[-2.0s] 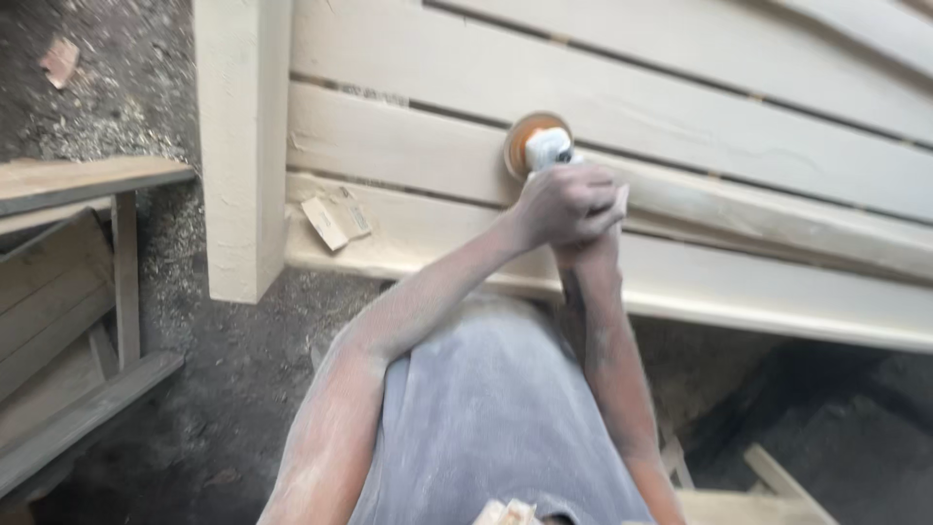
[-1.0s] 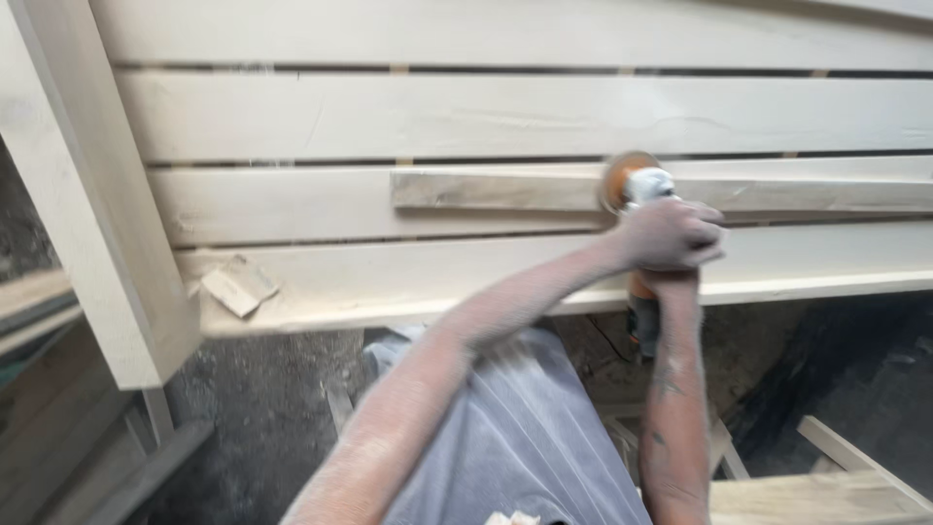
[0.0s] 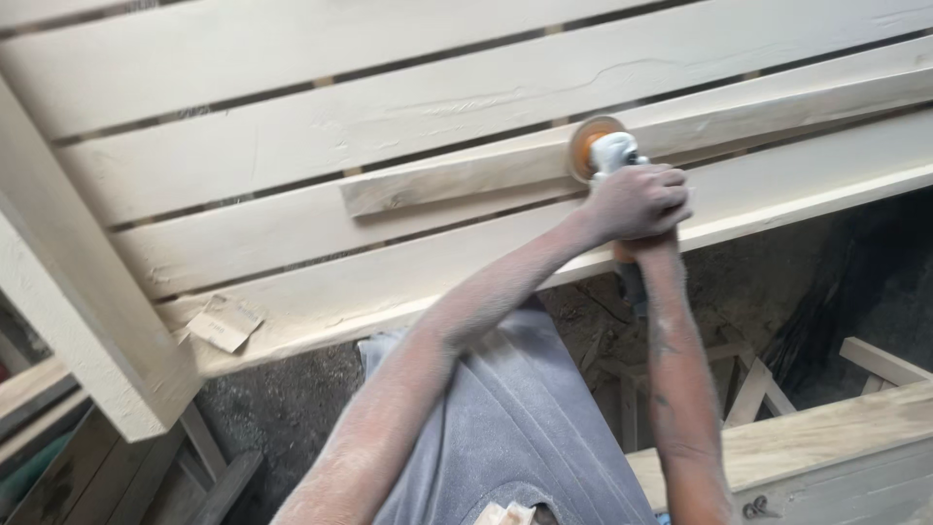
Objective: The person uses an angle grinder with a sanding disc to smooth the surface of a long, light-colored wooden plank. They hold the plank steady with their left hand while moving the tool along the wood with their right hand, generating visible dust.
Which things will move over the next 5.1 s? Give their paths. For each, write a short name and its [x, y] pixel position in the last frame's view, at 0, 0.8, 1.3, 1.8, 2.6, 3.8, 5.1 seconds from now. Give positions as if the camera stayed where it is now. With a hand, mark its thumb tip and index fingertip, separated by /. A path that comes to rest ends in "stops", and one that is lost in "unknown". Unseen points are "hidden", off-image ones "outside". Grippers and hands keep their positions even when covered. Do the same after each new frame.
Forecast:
orange and grey angle grinder: [620, 201] [538, 200] [722, 178] [537, 198] [838, 155] [783, 176] [484, 231]
long narrow light wooden plank: [802, 108] [838, 78] [867, 114] [859, 74] [922, 96] [900, 97] [830, 97]
left hand: [686, 208]/[671, 203] [398, 220]/[372, 182] [392, 223]/[365, 184] [398, 223]/[371, 183] [412, 223]/[379, 178] [487, 213]/[484, 169] [502, 263]/[505, 244]
right hand: [611, 206]/[630, 184] [525, 222]/[553, 205] [693, 181]/[717, 176] [521, 222]/[548, 203] [811, 153]/[829, 155] [758, 190]/[774, 183] [481, 252]/[494, 240]

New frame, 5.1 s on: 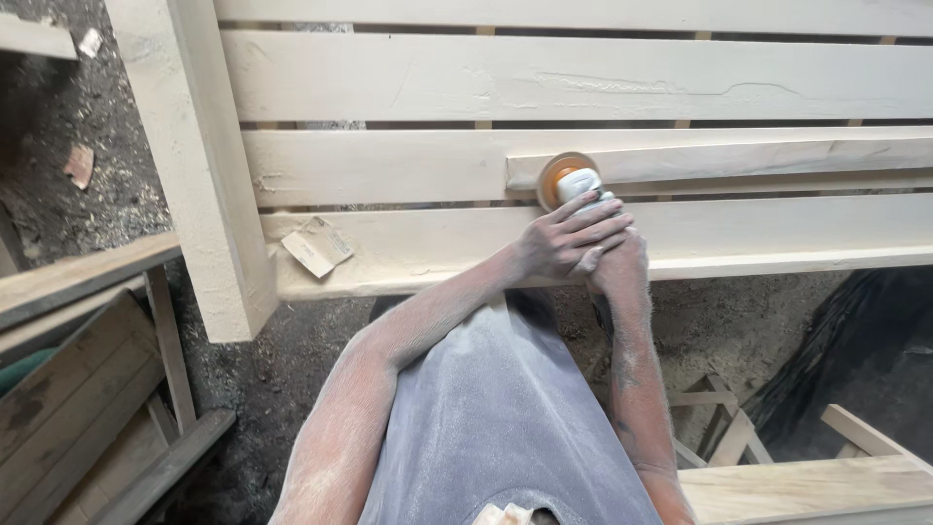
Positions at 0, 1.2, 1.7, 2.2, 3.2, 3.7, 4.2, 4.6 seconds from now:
orange and grey angle grinder: [593, 222] [570, 214] [763, 216] [765, 215] [794, 240] [634, 222] [820, 241] [798, 229]
left hand: [612, 257]/[626, 237] [595, 243]/[609, 222] [787, 240]/[810, 228] [799, 234]/[820, 214] [814, 254]/[825, 239] [646, 253]/[665, 239] [839, 268]/[865, 249] [828, 251]/[848, 235]
right hand: [577, 243]/[591, 235] [556, 226]/[568, 223] [741, 217]/[754, 210] [756, 216]/[766, 203] [765, 239]/[789, 223] [626, 239]/[634, 238] [804, 241]/[824, 227] [775, 239]/[789, 227]

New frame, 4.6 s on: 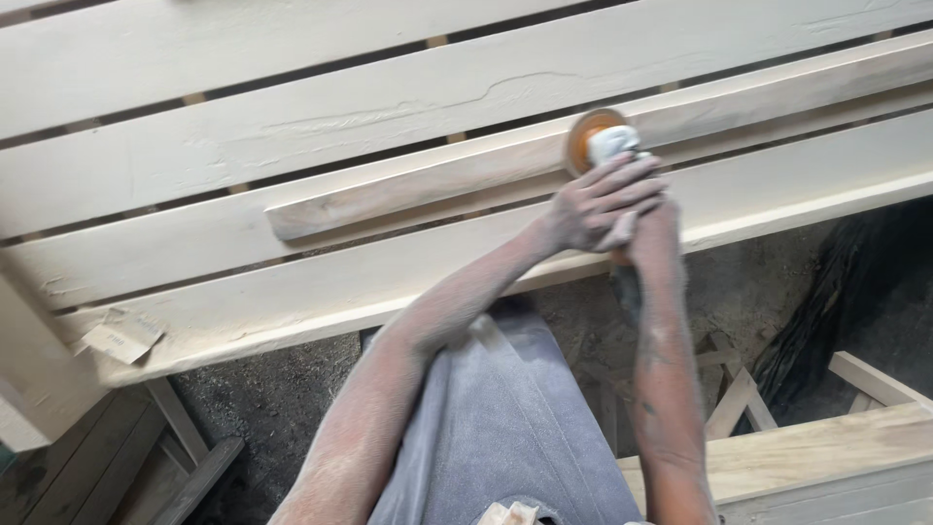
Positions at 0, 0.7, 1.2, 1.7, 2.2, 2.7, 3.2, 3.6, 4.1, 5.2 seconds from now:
orange and grey angle grinder: [622, 197] [491, 207] [795, 161] [684, 154] [663, 163] [910, 122] [811, 147] [681, 168] [908, 155] [836, 142]
left hand: [644, 222]/[662, 198] [504, 244]/[519, 222] [837, 178]/[864, 150] [700, 185]/[722, 164] [692, 191]/[703, 173] outside [835, 182]/[860, 157] [703, 196]/[717, 177] outside [876, 159]/[889, 140]
right hand: [612, 210]/[628, 191] [489, 225]/[499, 226] [771, 172]/[797, 154] [670, 166]/[671, 165] [649, 182]/[661, 180] [876, 143]/[915, 99] [787, 163]/[796, 150] [664, 191]/[679, 182] [882, 162]/[908, 146] [803, 163]/[808, 159]

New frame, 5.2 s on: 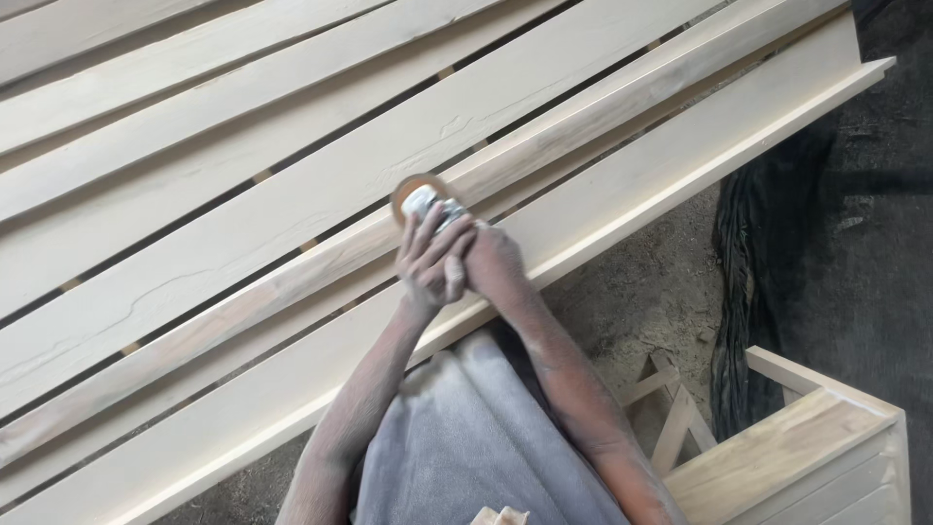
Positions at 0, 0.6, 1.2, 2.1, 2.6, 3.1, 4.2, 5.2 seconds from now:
orange and grey angle grinder: [455, 233] [736, 107] [533, 183] [781, 127] [634, 158] [600, 161] [626, 161] [799, 121]
left hand: [458, 254]/[475, 227] [771, 110]/[771, 87] [549, 195]/[563, 180] [808, 131]/[813, 117] [662, 179]/[671, 159] [628, 180]/[629, 161] [651, 168]/[662, 155] [830, 115]/[838, 115]
right hand: [457, 249]/[471, 239] [726, 104]/[732, 89] [529, 204]/[542, 194] [770, 114]/[772, 115] [626, 178]/[628, 181] [591, 183]/[600, 180] [614, 178]/[619, 176] [774, 144]/[774, 150]

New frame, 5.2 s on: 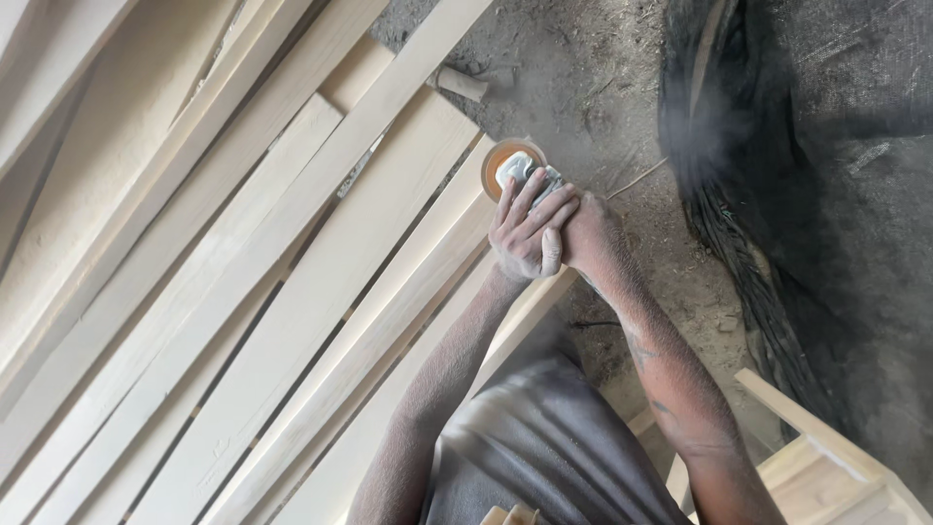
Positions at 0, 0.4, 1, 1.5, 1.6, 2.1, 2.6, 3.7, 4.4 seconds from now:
orange and grey angle grinder: [548, 201] [572, 174] [550, 193] [534, 193] [545, 189] [481, 285] [346, 408] [450, 390] [326, 449]
long narrow light wooden plank: [284, 435] [284, 435] [284, 435] [284, 435] [284, 435] [284, 435] [284, 435] [252, 459] [264, 464]
left hand: [548, 224]/[573, 199] [578, 199]/[600, 179] [557, 208]/[582, 183] [534, 211]/[559, 184] [544, 206]/[568, 180] [477, 317]/[500, 288] [329, 461]/[348, 424] [254, 440]/[240, 449] [283, 433]/[259, 438]
right hand: [548, 222]/[563, 215] [564, 208]/[580, 196] [550, 211]/[564, 202] [533, 212]/[544, 198] [538, 211]/[550, 199] [486, 290]/[499, 282] [363, 401]/[379, 380] [443, 425]/[448, 388] [320, 480]/[340, 437]

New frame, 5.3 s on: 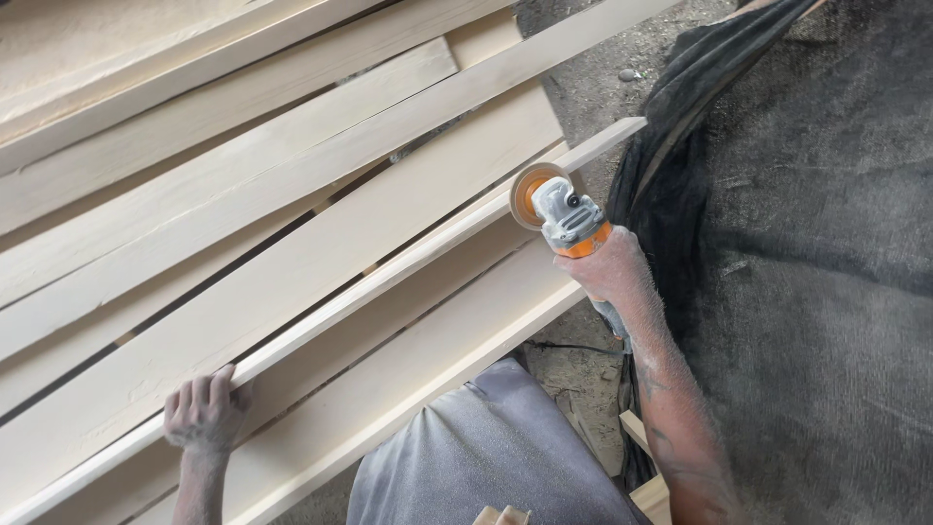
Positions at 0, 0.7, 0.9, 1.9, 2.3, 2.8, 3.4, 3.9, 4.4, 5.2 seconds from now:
orange and grey angle grinder: [582, 238] [667, 174] [642, 184] [248, 370] [394, 375] [447, 348] [229, 400] [361, 317] [541, 205] [219, 419]
long narrow light wooden plank: [168, 421] [174, 392] [162, 389] [107, 440] [296, 319] [323, 293] [318, 280] [308, 300] [317, 301] [310, 293]
left hand: [236, 372]/[227, 370] [238, 349]/[239, 344] [234, 343]/[239, 336] [156, 401]/[143, 386] [251, 356]/[239, 341] [249, 346]/[242, 347] [131, 409]/[98, 420] [134, 415]/[106, 421] [125, 419]/[109, 421] [128, 404]/[111, 407]
right hand: [556, 263]/[586, 252] [638, 196]/[661, 187] [614, 207]/[641, 198] [245, 405]/[267, 368] [363, 395]/[388, 356] [420, 370]/[441, 338] [226, 436]/[249, 396] [344, 351]/[372, 326] [515, 228]/[539, 200] [203, 445]/[235, 413]

